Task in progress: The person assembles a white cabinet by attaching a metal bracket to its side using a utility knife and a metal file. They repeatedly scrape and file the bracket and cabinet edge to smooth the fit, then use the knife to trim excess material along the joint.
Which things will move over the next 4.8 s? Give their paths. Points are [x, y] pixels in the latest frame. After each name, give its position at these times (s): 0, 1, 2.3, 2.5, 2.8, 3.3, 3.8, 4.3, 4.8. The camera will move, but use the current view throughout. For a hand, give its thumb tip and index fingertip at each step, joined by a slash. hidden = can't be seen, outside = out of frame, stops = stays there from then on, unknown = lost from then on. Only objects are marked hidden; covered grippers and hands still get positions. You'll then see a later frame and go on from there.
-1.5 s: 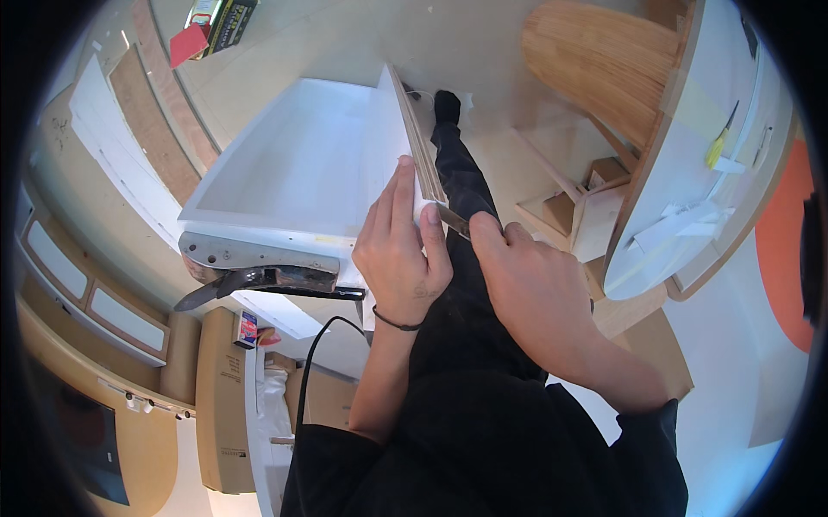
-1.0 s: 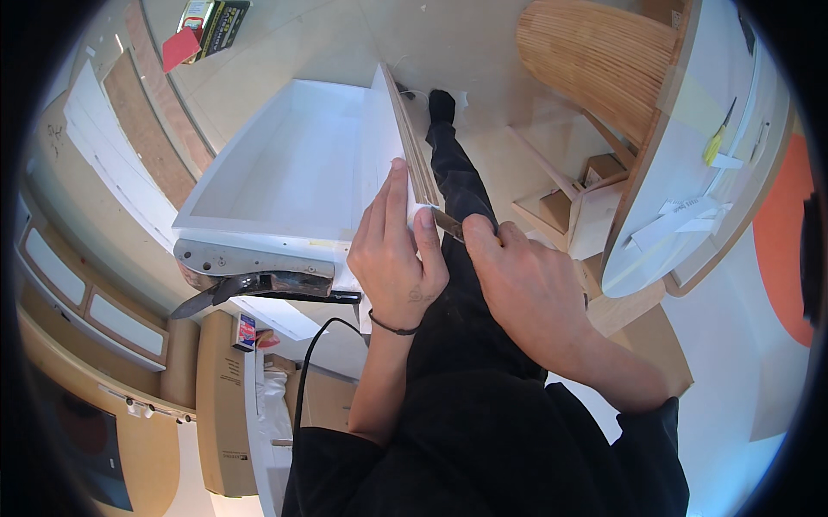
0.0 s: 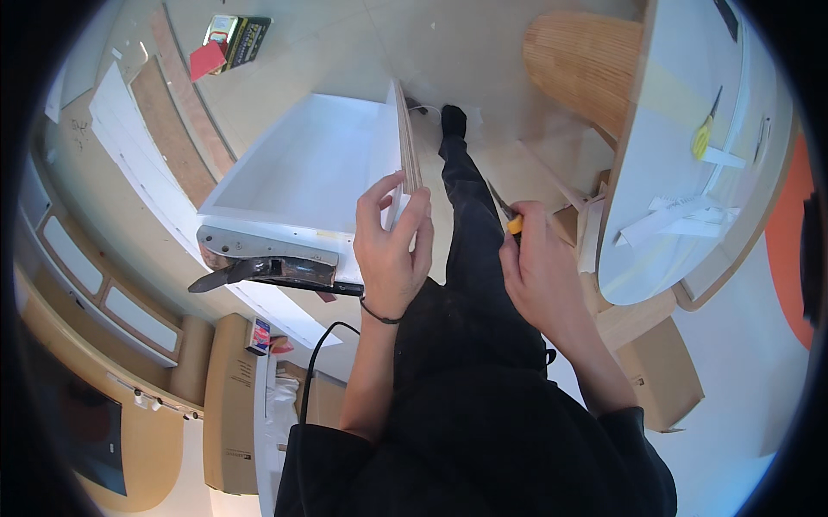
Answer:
black and yellow utility knife: [516, 226] [462, 230] [458, 226] [445, 229] [438, 223] [430, 202] [523, 215] [453, 232] [454, 233]
left hand: [420, 213]/[426, 183] [402, 211]/[391, 169] [404, 211]/[391, 169] [401, 209]/[391, 170] [401, 208]/[391, 169] [398, 205]/[389, 170] [409, 182]/[395, 167] [390, 204]/[389, 172] [398, 210]/[392, 172]
right hand: [508, 238]/[515, 213] [456, 247]/[457, 227] [448, 239]/[458, 223] [467, 245]/[470, 234] [457, 241]/[464, 226] [442, 223]/[457, 213] [506, 220]/[515, 194] [445, 248]/[448, 227] [448, 252]/[449, 230]

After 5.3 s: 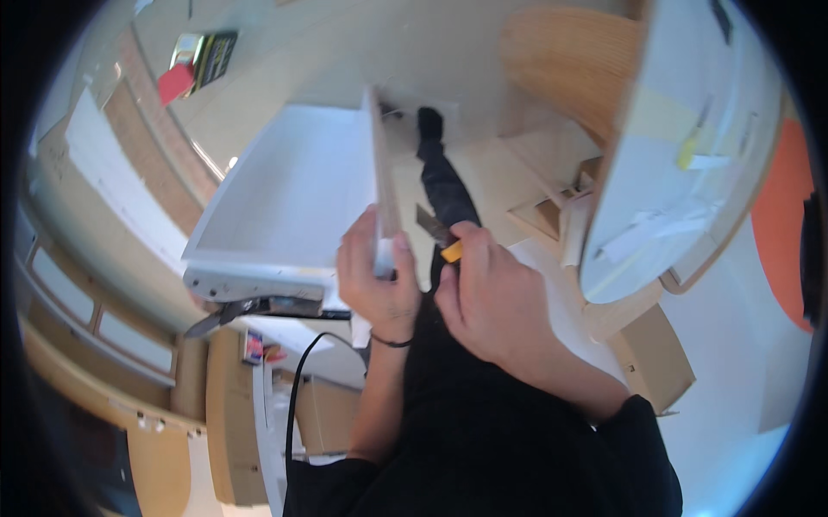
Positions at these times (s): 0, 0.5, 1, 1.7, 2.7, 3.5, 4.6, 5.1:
black and yellow utility knife: [453, 253] [644, 205] [654, 219] stops
flat black sanding block: [721, 19] [721, 19] hidden [718, 76] [408, 215] [412, 192] [412, 198] [392, 181]
left hand: [395, 234]/[373, 210] [378, 209]/[367, 191] [395, 209]/[363, 195] [404, 240]/[369, 224] [403, 206]/[374, 206] [407, 197]/[374, 186] [407, 198]/[384, 186] [408, 193]/[379, 176]
right hand: [448, 275]/[460, 237] [621, 197]/[646, 175] unknown

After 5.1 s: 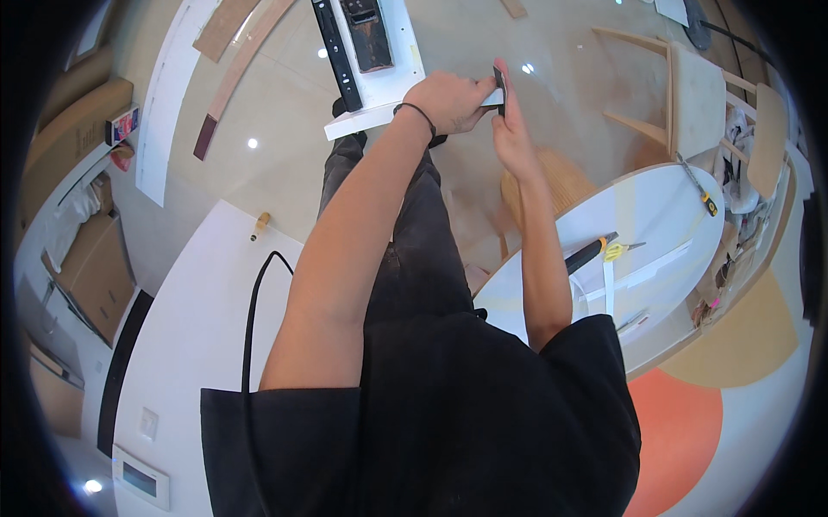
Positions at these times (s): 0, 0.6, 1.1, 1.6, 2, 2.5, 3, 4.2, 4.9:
flat black sanding block: [501, 92] [502, 93] [501, 96] [501, 105] [506, 167] [510, 130] [489, 97] [381, 226] [328, 218]
left hand: [481, 110]/[482, 87] [486, 110]/[482, 88] [484, 109]/[480, 87] [485, 107]/[478, 85] [487, 117]/[485, 89] [476, 118]/[484, 91] [475, 114]/[483, 87] [346, 124]/[350, 118] outside
right hand: [500, 122]/[501, 65] [505, 123]/[501, 65] [500, 127]/[505, 68] [500, 132]/[507, 76] [498, 170]/[510, 156] [498, 145]/[514, 112] [487, 128]/[497, 79] [378, 217]/[383, 210] [341, 212]/[351, 199]

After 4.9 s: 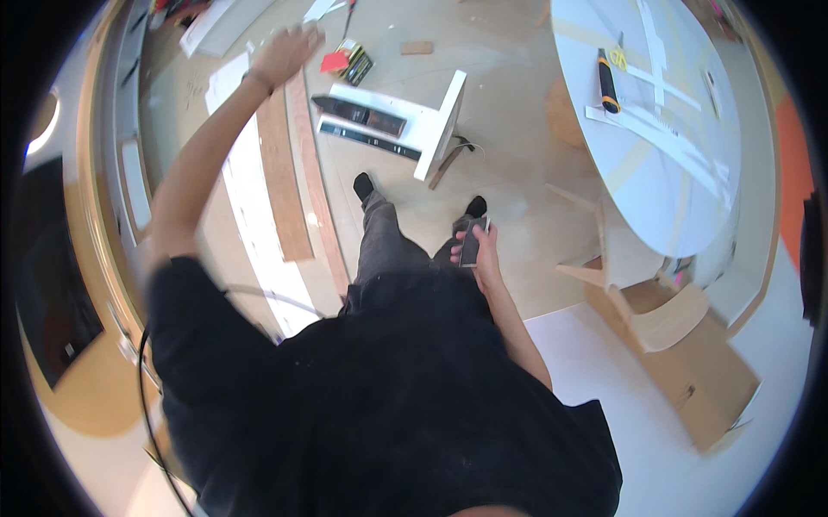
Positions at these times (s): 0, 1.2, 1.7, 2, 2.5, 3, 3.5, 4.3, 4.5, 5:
flat black sanding block: [474, 242] [365, 193] [434, 188] [592, 154] [620, 140] [614, 145] stops
metal file with black and yellow handle: outside outside outside outside outside outside outside [402, 286] [349, 278] [326, 189]
hand plane: [362, 115] [362, 115] [362, 115] [362, 115] [362, 115] [362, 115] [372, 117] [386, 121] [420, 67] [617, 14]
left hand: [298, 49]/[317, 33] [427, 163]/[428, 162] [300, 112]/[327, 95] [234, 120]/[249, 97] [271, 127]/[284, 107] [256, 97]/[262, 83] [308, 97]/[323, 89] [368, 130]/[383, 111] [421, 77]/[422, 61] [627, 27]/[632, 18]
right hand: [476, 227]/[476, 219] [366, 194]/[379, 194] [424, 169]/[453, 199] [585, 142]/[603, 164] [622, 140]/[634, 148] outside outside [346, 244]/[353, 236] [312, 243]/[317, 239] [298, 186]/[307, 186]

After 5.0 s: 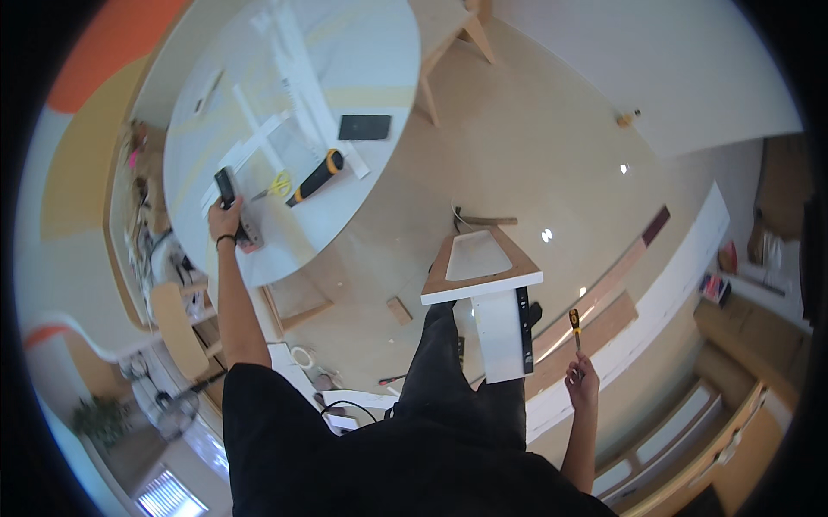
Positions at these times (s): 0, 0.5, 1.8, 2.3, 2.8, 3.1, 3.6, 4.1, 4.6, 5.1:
metal file with black and yellow handle: [577, 339] [574, 362] [557, 325] [526, 308] [526, 309] [539, 313] [533, 299] [536, 294] [564, 289] [599, 298]
hand plane: [235, 209] [225, 205] [253, 200] stops
left hand: [239, 197]/[226, 199] [234, 187]/[224, 189] [525, 272]/[520, 263] [528, 292]/[523, 265] [525, 285]/[524, 268] [522, 288]/[524, 268] [522, 289]/[523, 268] [523, 290]/[525, 268] [524, 293]/[531, 268] [523, 312]/[535, 289]
right hand: [581, 361]/[578, 351] [575, 385]/[571, 376] [534, 363]/[530, 357] [514, 343]/[507, 350] [515, 340]/[510, 352] [525, 342]/[516, 356] [525, 330]/[518, 348] [528, 321]/[519, 340] [554, 299]/[543, 311] [600, 312]/[571, 308]

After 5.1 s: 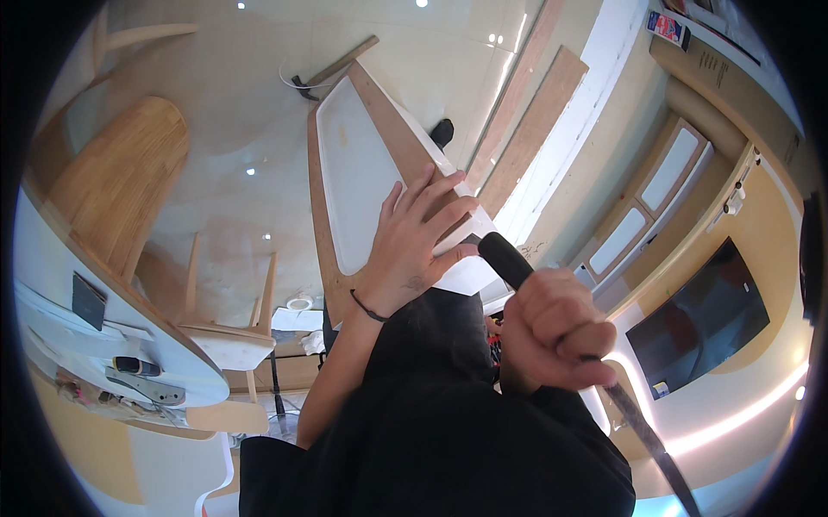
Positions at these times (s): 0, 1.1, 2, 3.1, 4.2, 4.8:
metal file with black and yellow handle: [612, 384] [487, 257] [477, 255] [467, 234] [443, 287] [442, 271]
left hand: [472, 251]/[471, 204] [461, 223]/[456, 188] [455, 226]/[448, 200] [445, 231]/[442, 207] [433, 236]/[435, 219] [436, 225]/[437, 211]
right hand: [613, 389]/[560, 343] [505, 298]/[499, 301] [492, 292]/[494, 297] [485, 274]/[484, 277] [467, 297]/[455, 275] [465, 280]/[453, 267]

